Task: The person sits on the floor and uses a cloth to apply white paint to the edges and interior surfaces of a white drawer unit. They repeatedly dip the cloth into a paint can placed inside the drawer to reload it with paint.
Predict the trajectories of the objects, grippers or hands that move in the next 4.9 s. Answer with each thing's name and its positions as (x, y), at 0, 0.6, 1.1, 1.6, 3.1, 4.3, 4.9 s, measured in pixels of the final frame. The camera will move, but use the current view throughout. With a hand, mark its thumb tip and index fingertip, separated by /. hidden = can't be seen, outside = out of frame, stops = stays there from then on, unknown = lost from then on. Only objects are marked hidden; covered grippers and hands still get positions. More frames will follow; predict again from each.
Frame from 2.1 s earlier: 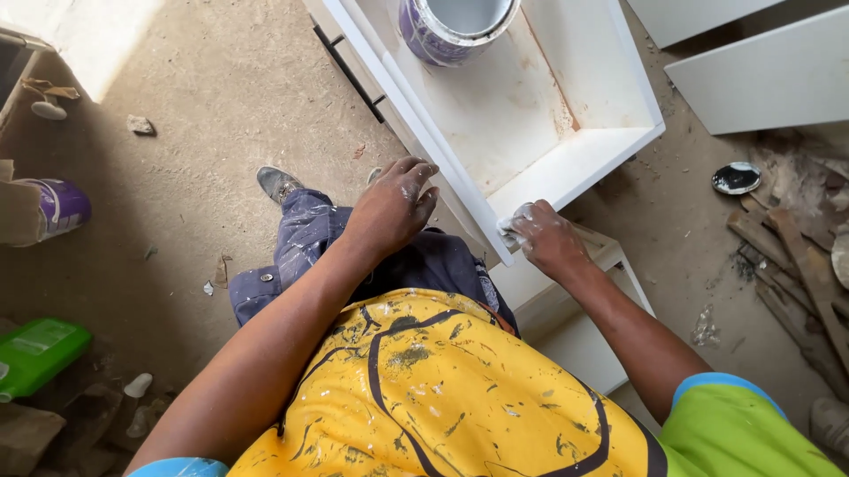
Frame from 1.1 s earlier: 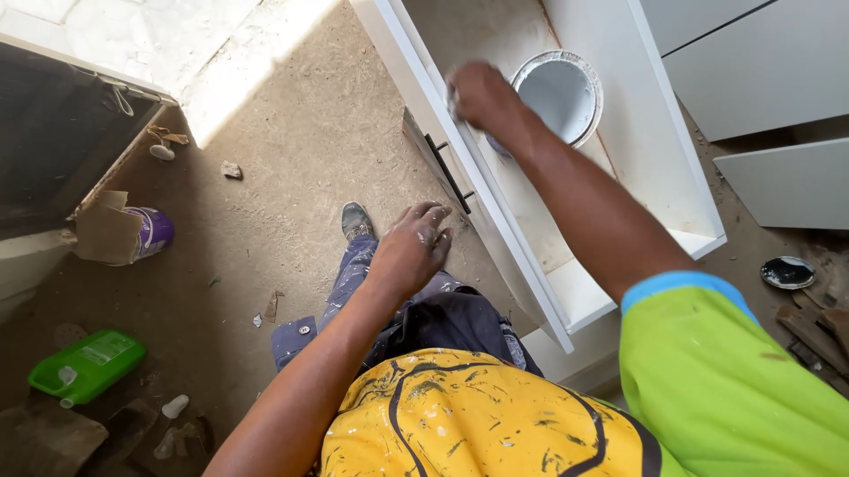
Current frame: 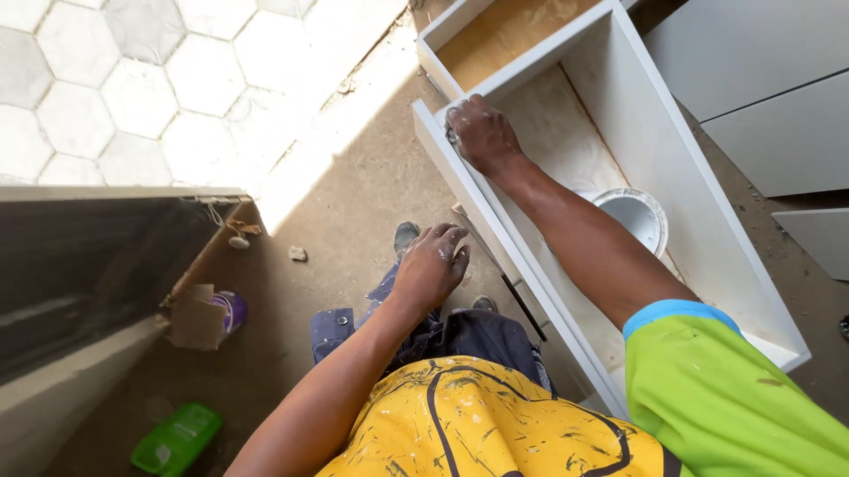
white paint-soaked cloth: (452, 130) (491, 184) (490, 192) (609, 229) (600, 251) (554, 220) (468, 124)
left hand: (466, 250)/(465, 233) (463, 223)/(465, 210) (472, 242)/(472, 230) (559, 302)/(563, 277) (563, 317)/(564, 288) (540, 313)/(539, 287) (491, 276)/(487, 255)
right hand: (465, 124)/(458, 129) (495, 183)/(487, 182) (495, 196)/(488, 193) (603, 239)/(607, 228) (603, 249)/(601, 246) (558, 222)/(553, 214) (467, 124)/(459, 118)

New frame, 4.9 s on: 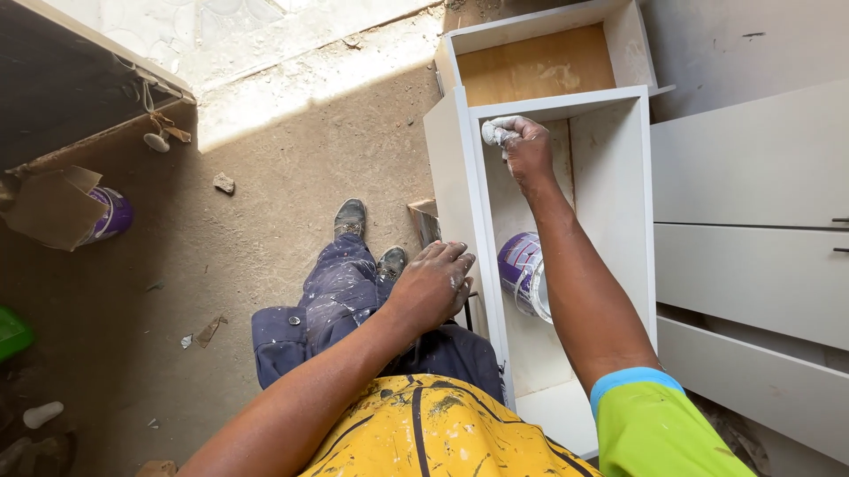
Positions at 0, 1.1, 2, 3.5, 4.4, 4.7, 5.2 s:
white paint-soaked cloth: (495, 134) (486, 130) (507, 309) (528, 118) (606, 96) (570, 93) (511, 251)
left hand: (469, 282)/(470, 261) (462, 261)/(463, 243) (480, 276)/(481, 259) (433, 158)/(432, 160) (459, 169)/(470, 163) (431, 185)/(441, 180) (473, 205)/(483, 201)
right hand: (493, 133)/(489, 124) (485, 133)/(478, 128) (507, 320)/(505, 308) (522, 121)/(541, 102) (617, 104)/(612, 109) (579, 88)/(569, 94) (518, 253)/(524, 250)

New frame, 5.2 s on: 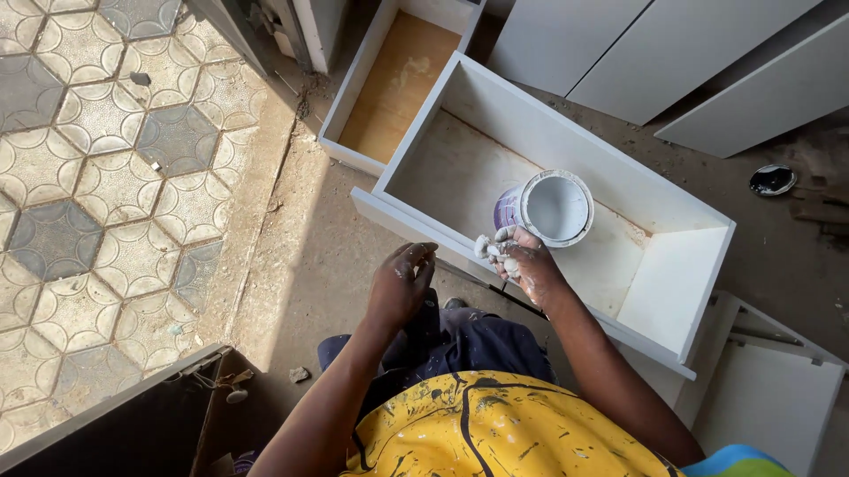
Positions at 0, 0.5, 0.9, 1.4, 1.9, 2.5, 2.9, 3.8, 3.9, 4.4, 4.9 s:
white paint-soaked cloth: (490, 249) (550, 358) (593, 458) (558, 461) (447, 417) (477, 356) (536, 318) hidden hidden hidden (546, 210)
left hand: (431, 260)/(435, 249) (508, 354)/(503, 350) (575, 456)/(557, 451) (500, 429)/(511, 423) (412, 389)/(421, 387) (370, 324)/(382, 321) (453, 282)/(468, 285) (539, 283)/(532, 246) (536, 284)/(529, 244) (523, 283)/(518, 252) (529, 273)/(522, 246)
right hand: (494, 246)/(497, 239) (553, 364)/(554, 350) (597, 462)/(595, 453) (559, 468)/(557, 456) (447, 424)/(455, 407) (480, 360)/(486, 349) (532, 325)/(541, 316) (534, 204)/(535, 202) (536, 210)/(536, 208) (533, 220)/(539, 219) (553, 201)/(547, 208)

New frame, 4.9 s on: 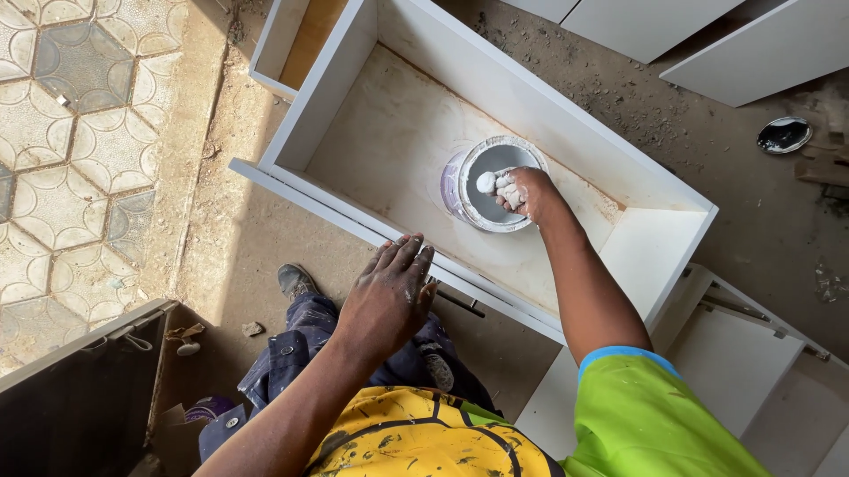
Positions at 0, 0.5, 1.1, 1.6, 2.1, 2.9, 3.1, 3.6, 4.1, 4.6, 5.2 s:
white paint-soaked cloth: (495, 186) (481, 193) (489, 186) (498, 213) (487, 224) (347, 290) (323, 305) (327, 304) (330, 296) (310, 280) (336, 180)
left hand: (432, 290)/(430, 253) (436, 296)/(434, 264) (409, 284)/(401, 251) (415, 283)/(412, 253) (375, 284)/(377, 255) (212, 313)/(239, 284) (205, 326)/(236, 300) (217, 346)/(243, 325) (218, 342)/(244, 318) (217, 328)/(241, 307) (301, 276)/(311, 253)
right hand: (503, 175)/(497, 182) (484, 182)/(484, 188) (491, 173)/(491, 183) (505, 207)/(501, 210) (494, 207)/(496, 218) (354, 289)/(349, 277) (324, 310)/(327, 296) (329, 308)/(335, 297) (340, 291)/(337, 286) (310, 282)/(317, 266) (335, 184)/(333, 170)

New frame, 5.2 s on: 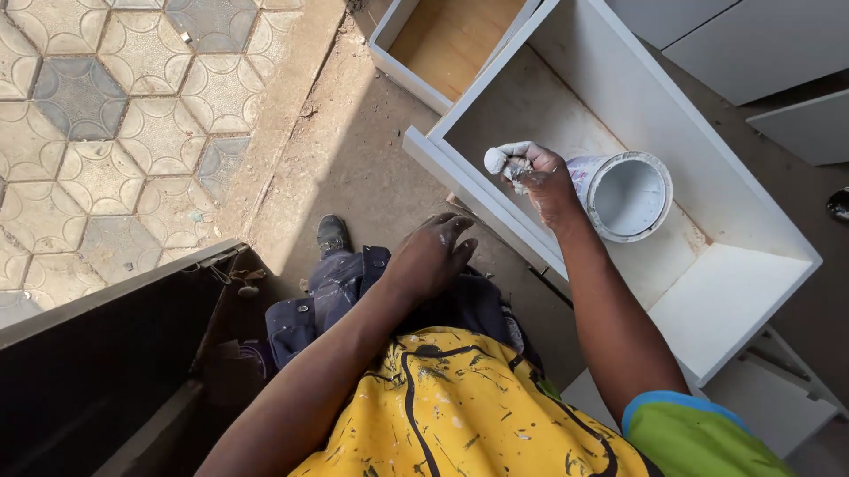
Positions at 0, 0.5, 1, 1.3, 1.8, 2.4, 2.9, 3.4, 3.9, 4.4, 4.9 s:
white paint-soaked cloth: (501, 163) (484, 157) (478, 161) (480, 164) (492, 174) (473, 165) (439, 125) (469, 160) (477, 168) (626, 292) (565, 258)
left hand: (470, 242)/(472, 224) (478, 268)/(471, 247) (491, 265)/(485, 248) (487, 261)/(483, 244) (501, 259)/(498, 243) (501, 265)/(498, 247) (479, 255)/(473, 241) (483, 255)/(479, 240) (495, 260)/(491, 243) (529, 282)/(526, 264) (461, 297)/(461, 281)
right hand: (501, 166)/(499, 153) (484, 157)/(476, 152) (471, 166)/(469, 159) (484, 166)/(487, 162) (492, 178)/(488, 168) (478, 168)/(481, 168) (452, 124)/(436, 125) (478, 156)/(464, 156) (482, 166)/(476, 173) (632, 294)/(632, 284) (562, 258)/(570, 255)

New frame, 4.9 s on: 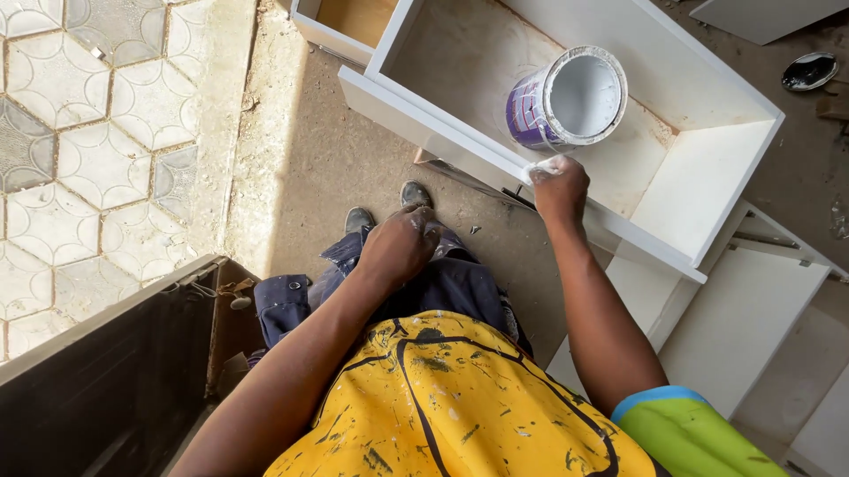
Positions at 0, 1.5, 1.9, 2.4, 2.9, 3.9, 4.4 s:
white paint-soaked cloth: (533, 174) (647, 237) (588, 102) (575, 110) (565, 115) (581, 132) (587, 126)
left hand: (436, 233)/(434, 219) (492, 238)/(489, 229) (526, 197)/(528, 169) (519, 166)/(515, 149) (510, 176)/(513, 162) (529, 183)/(526, 175) (540, 194)/(538, 185)
right hand: (531, 174)/(538, 170) (645, 242)/(652, 239) (586, 108)/(590, 99) (563, 108)/(564, 102) (573, 99)/(566, 112) (582, 119)/(587, 119) (579, 116)/(589, 109)

